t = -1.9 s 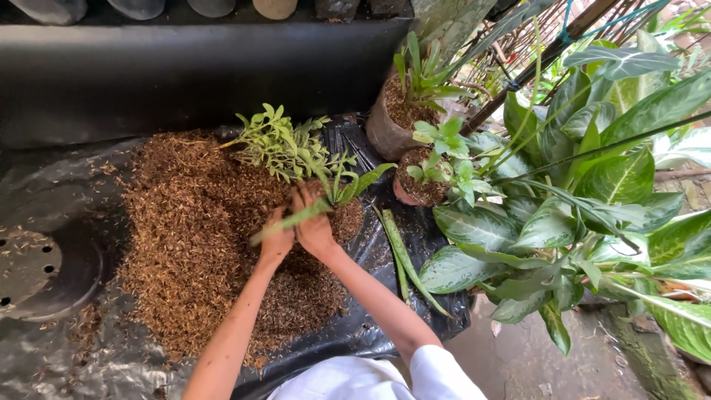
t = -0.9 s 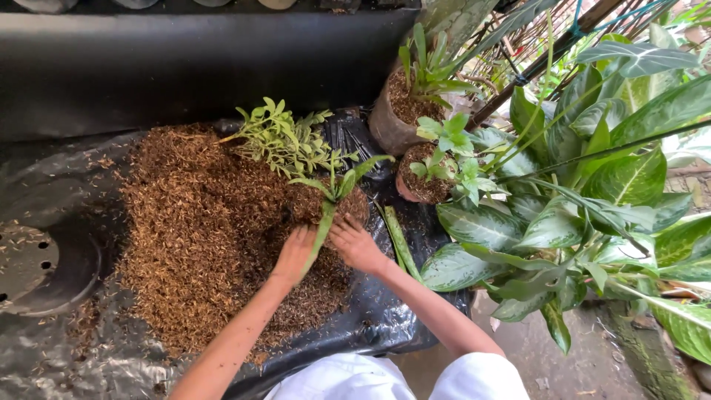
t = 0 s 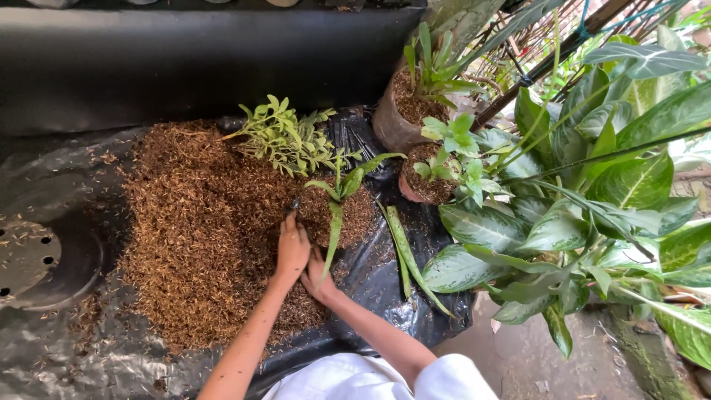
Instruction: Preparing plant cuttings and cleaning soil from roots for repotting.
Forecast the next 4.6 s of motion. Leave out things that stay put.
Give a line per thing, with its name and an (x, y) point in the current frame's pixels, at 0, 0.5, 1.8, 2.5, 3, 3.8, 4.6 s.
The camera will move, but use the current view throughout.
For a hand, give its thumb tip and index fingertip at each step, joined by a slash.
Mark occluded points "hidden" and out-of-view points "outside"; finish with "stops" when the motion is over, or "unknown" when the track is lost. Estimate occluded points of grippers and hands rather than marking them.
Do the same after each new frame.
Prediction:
left hand: (302, 229)/(297, 213) (301, 223)/(289, 210) (294, 216)/(294, 205) (287, 221)/(290, 207) (325, 222)/(308, 197) (328, 245)/(334, 229) (328, 248)/(324, 224)
right hand: (302, 267)/(299, 250) (280, 257)/(281, 240) (312, 231)/(320, 202) (292, 220)/(295, 192) (341, 235)/(346, 202) (339, 247)/(337, 229) (340, 248)/(345, 225)

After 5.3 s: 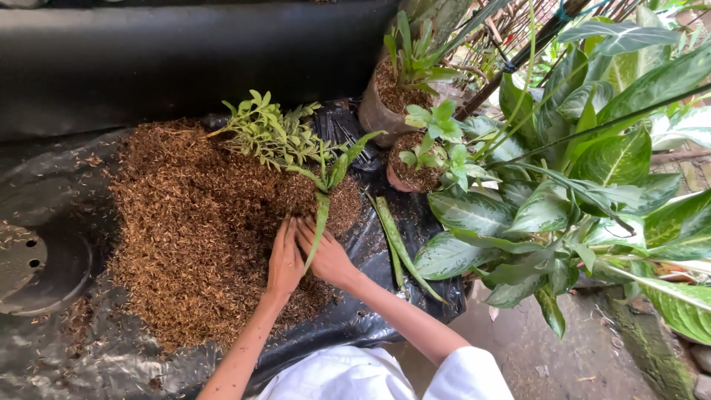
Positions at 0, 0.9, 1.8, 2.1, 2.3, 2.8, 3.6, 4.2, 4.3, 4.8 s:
left hand: (293, 241)/(293, 217) (306, 221)/(279, 200) (315, 241)/(317, 214) (311, 246)/(295, 216) (300, 248)/(288, 219) (296, 245)/(291, 221) (319, 241)/(323, 234) (293, 234)/(292, 224) (294, 236)/(295, 230) (317, 244)/(320, 229)
right hand: (307, 249)/(293, 230) (317, 237)/(310, 220) (326, 242)/(327, 208) (322, 255)/(330, 220) (325, 249)/(333, 217) (327, 246)/(311, 217) (337, 242)/(331, 234) (322, 261)/(314, 233) (306, 265)/(297, 245) (330, 238)/(327, 224)

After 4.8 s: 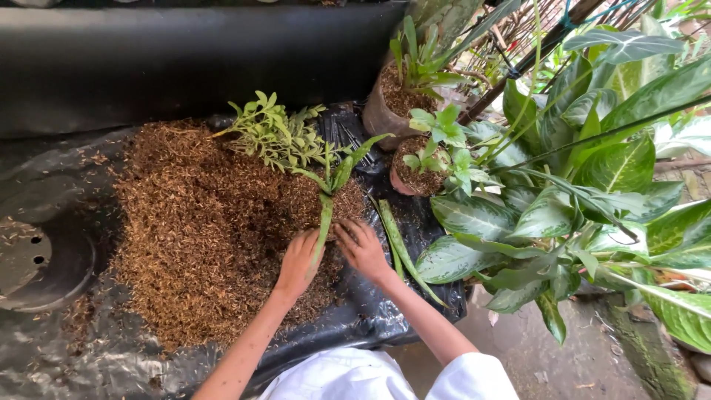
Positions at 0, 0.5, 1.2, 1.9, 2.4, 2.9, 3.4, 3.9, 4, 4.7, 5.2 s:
left hand: (320, 246)/(323, 231) (321, 244)/(322, 239) (326, 242)/(320, 212) (322, 238)/(323, 211) (329, 242)/(322, 211) (314, 197)/(319, 177) (295, 198)/(292, 194) (302, 224)/(295, 217) (300, 216)/(296, 212) (283, 195)/(282, 195) (289, 188)/(287, 189)
right hand: (333, 241)/(331, 226) (348, 239)/(343, 234) (323, 252)/(324, 211) (334, 242)/(332, 208) (347, 219)/(339, 185) (343, 193)/(331, 174) (357, 213)/(360, 194) (345, 217)/(345, 204) (323, 233)/(323, 220) (289, 218)/(288, 188) (293, 232)/(290, 200)

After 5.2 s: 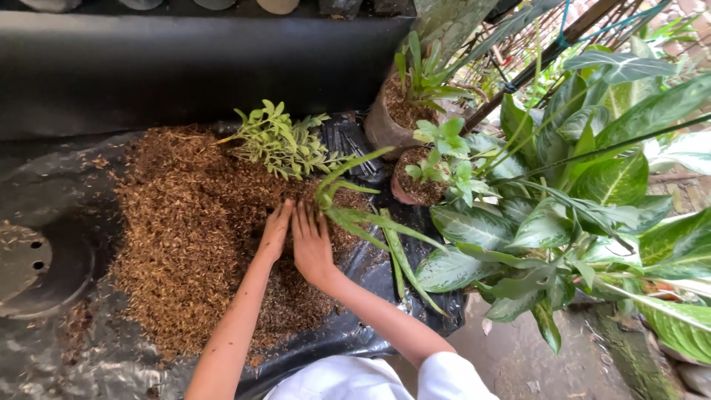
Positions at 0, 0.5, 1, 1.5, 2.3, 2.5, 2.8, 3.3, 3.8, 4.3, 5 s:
left hand: (296, 195)/(292, 196) (307, 207)/(294, 199) (323, 232)/(316, 216) (326, 236)/(324, 224) (313, 183)/(310, 179) (320, 184)/(315, 179) (309, 177)/(307, 171) (314, 208)/(306, 208) (324, 227)/(319, 207) (326, 230)/(315, 214) (305, 210)/(312, 188)
right hand: (297, 239)/(296, 207) (314, 252)/(316, 226) (355, 229)/(349, 216) (351, 231)/(343, 223) (347, 219)/(352, 217) (356, 220)/(366, 215) (417, 227)/(402, 218) (384, 214)/(383, 210) (378, 217)/(376, 214) (366, 223)/(365, 222) (339, 196)/(328, 180)

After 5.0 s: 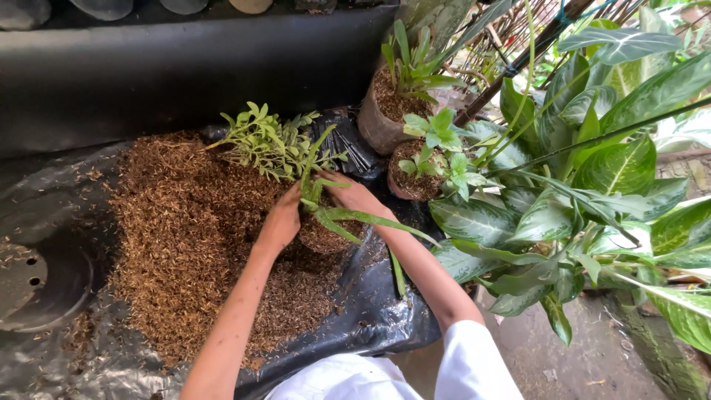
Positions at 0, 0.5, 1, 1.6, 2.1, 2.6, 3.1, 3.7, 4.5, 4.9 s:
potted aloe vera plant: (327, 216) (327, 216) (327, 216) (327, 216) (327, 216) (328, 210) (288, 185) (92, 149) outside (1, 191)
left hand: (296, 213)/(302, 190) (321, 255)/(305, 236) (288, 251)/(285, 238) (324, 251)/(329, 234) (321, 245)/(290, 233) (288, 219)/(284, 227) (218, 180)/(235, 189) (14, 155)/(54, 153) outside outside
right hand: (330, 196)/(317, 181) (333, 258)/(338, 232) (314, 254)/(298, 240) (341, 248)/(331, 230) (365, 197)/(357, 187) (361, 191)/(360, 194) (339, 178)/(342, 179) (146, 146)/(180, 138) (39, 193)/(43, 179) (55, 191)/(72, 174)

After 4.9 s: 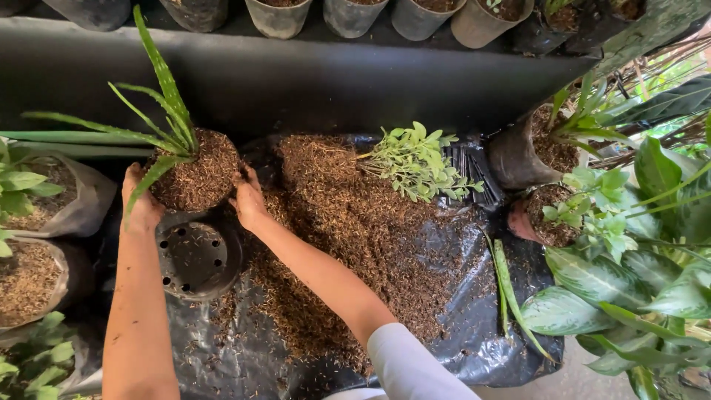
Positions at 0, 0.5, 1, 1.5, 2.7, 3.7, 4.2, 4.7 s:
potted aloe vera plant: (194, 170) (203, 159) (193, 168) (188, 172) (188, 173) (185, 198) (180, 197) (200, 203)
empty black plastic pot: (198, 257) (198, 257) (198, 257) (198, 257) (341, 177) (442, 203) (470, 218) (476, 242)
left hand: (130, 164)/(135, 167) (148, 166)/(141, 170) (150, 184)/(149, 185) (140, 206)/(142, 219) (176, 210)/(160, 209) (181, 232)/(163, 236) (173, 227)/(146, 234) (204, 234)/(175, 254)
right hand: (233, 178)/(242, 162) (243, 169)/(252, 161) (230, 183)/(236, 172) (235, 205)/(238, 201) (386, 169)/(390, 148) (482, 207)/(496, 189) (506, 223)/(511, 209) (461, 275)/(460, 273)

